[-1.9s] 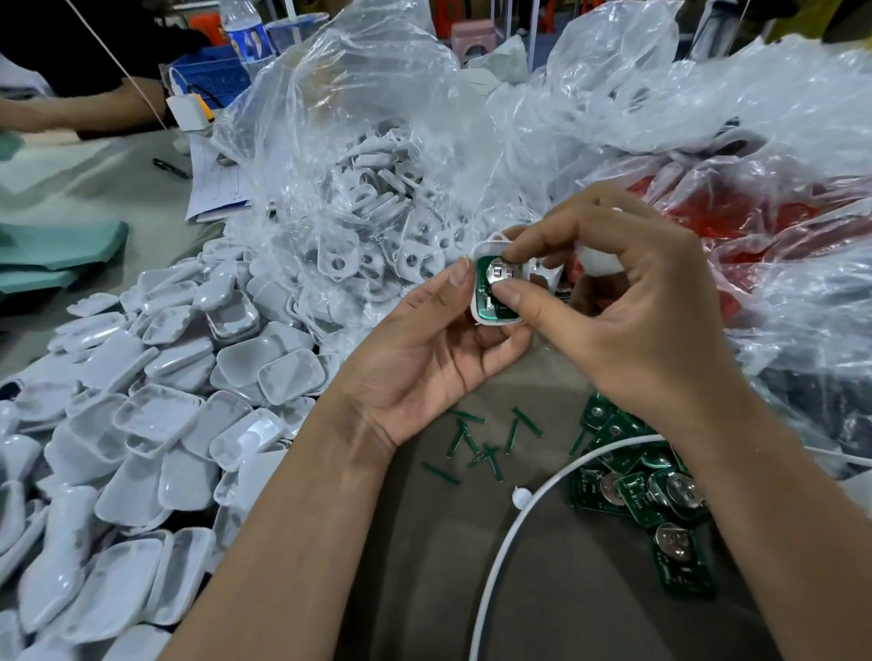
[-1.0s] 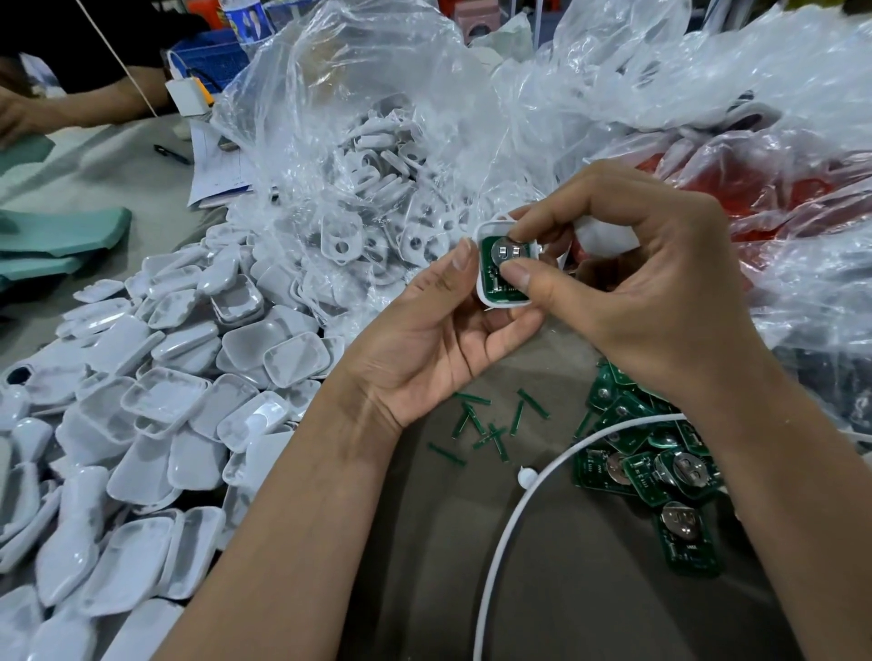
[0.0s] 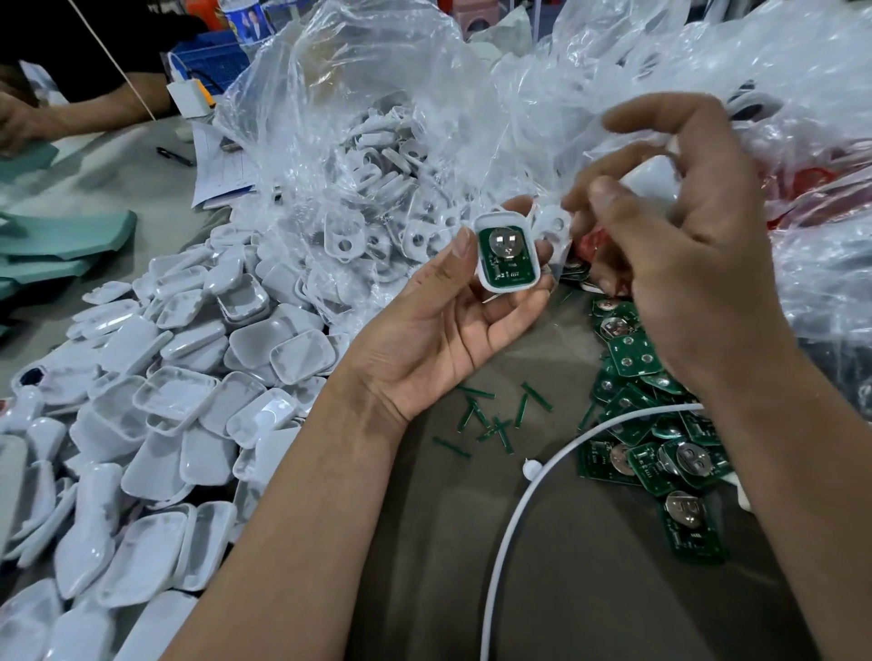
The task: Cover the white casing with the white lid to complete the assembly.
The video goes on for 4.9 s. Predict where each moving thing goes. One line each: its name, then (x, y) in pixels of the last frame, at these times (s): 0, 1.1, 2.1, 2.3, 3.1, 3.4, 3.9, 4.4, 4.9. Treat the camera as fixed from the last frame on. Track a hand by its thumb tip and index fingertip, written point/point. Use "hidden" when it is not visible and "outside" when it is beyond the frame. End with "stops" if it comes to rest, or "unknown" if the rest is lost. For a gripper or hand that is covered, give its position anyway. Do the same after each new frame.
white plastic casing: (507, 252) (512, 250) (509, 249) (508, 248) (517, 257) (524, 261) (521, 260) (534, 257) (527, 265)
white plastic lid: (651, 183) (575, 194) (565, 208) (562, 209) (529, 242) (534, 247) (531, 250) (544, 247) (536, 256)
left hand: (489, 236)/(533, 215) (531, 285)/(506, 228) (534, 280)/(502, 232) (533, 279)/(501, 232) (544, 287)/(506, 239) (554, 286)/(512, 243) (548, 287)/(513, 242) (539, 285)/(518, 236) (532, 292)/(517, 245)
right hand: (593, 193)/(601, 136) (588, 193)/(588, 181) (584, 204)/(556, 202) (581, 205)/(552, 199) (544, 220)/(544, 213) (526, 236)/(543, 221) (521, 241)/(539, 233) (530, 234)/(554, 226) (520, 244)/(548, 232)

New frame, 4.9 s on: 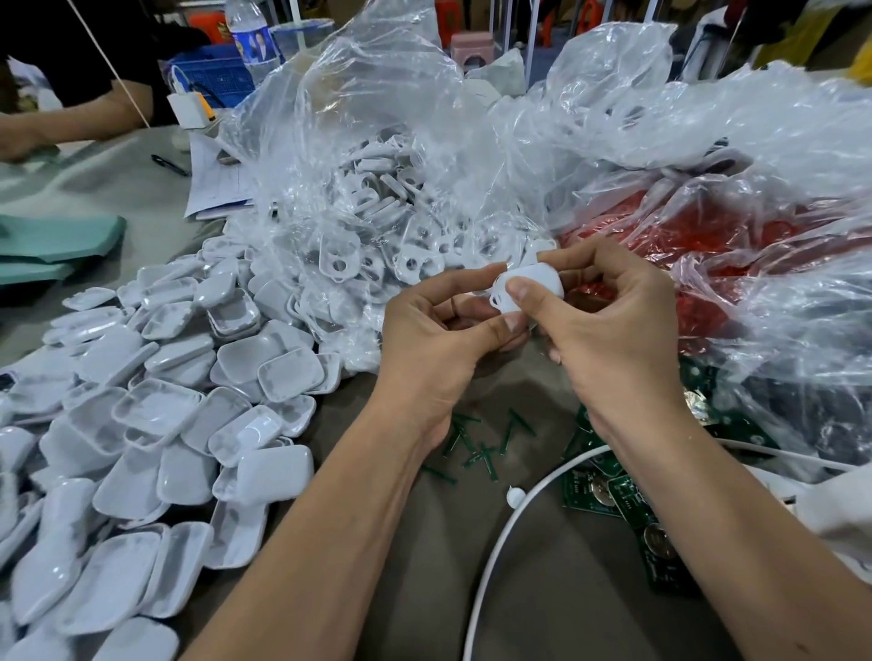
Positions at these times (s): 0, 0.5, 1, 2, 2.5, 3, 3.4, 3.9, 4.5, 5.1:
white plastic casing: (518, 296) (519, 295) (517, 290) (515, 289) (515, 286) (510, 295) (509, 298) (477, 304) (505, 300) (506, 314)
white plastic lid: (527, 288) (527, 287) (520, 283) (516, 283) (517, 278) (511, 289) (510, 291) (476, 302) hidden hidden
left hand: (522, 322)/(509, 276) (519, 327)/(512, 280) (511, 303)/(504, 275) (497, 281)/(494, 282) (515, 300)/(501, 283) (511, 306)/(497, 293) (514, 317)/(494, 302) (468, 277)/(479, 305) (482, 272)/(487, 295) (484, 286)/(485, 309)
right hand: (513, 276)/(539, 265) (508, 281)/(540, 268) (520, 275)/(527, 253) (515, 275)/(526, 253) (520, 268)/(527, 253) (516, 276)/(527, 273) (513, 287)/(531, 280) (486, 303)/(485, 297) (520, 277)/(502, 295) (519, 289)/(502, 301)

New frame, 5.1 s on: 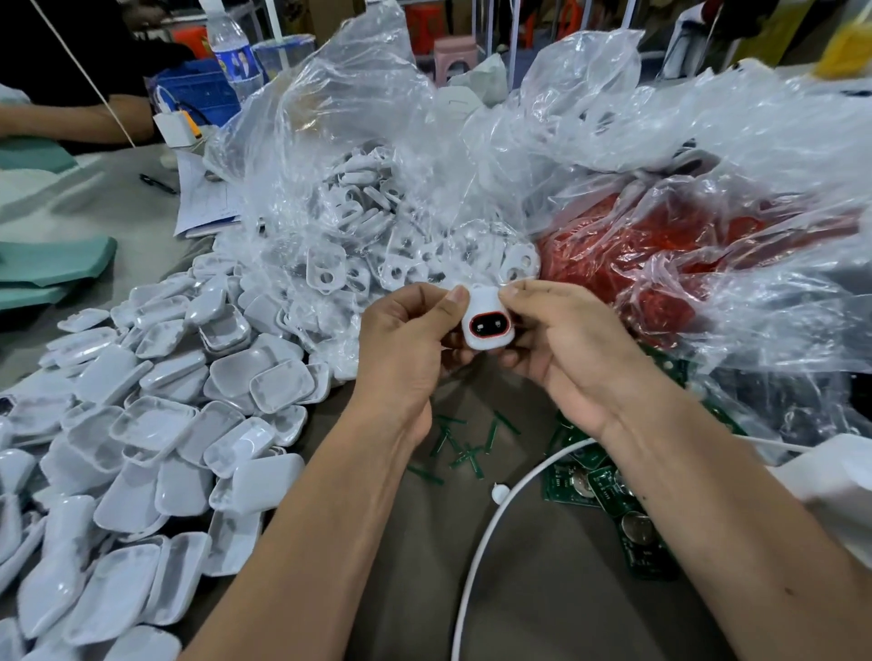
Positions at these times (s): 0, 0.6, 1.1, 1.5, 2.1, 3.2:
white plastic casing: (486, 318) (568, 103) (570, 109) (571, 112) hidden hidden
clear plastic bag of assembled devices: (590, 98) (590, 98) (603, 113) (580, 124) (586, 105) (572, 100)
left hand: (464, 292)/(466, 314) (511, 101)/(506, 160) (563, 146)/(556, 133) (528, 170)/(529, 149) (562, 153)/(576, 129) (340, 253)/(336, 257)
right hand: (498, 294)/(482, 306) (605, 53)/(573, 64) (621, 100)/(625, 110) (564, 131)/(568, 114) (602, 97)/(598, 118) (369, 240)/(356, 205)

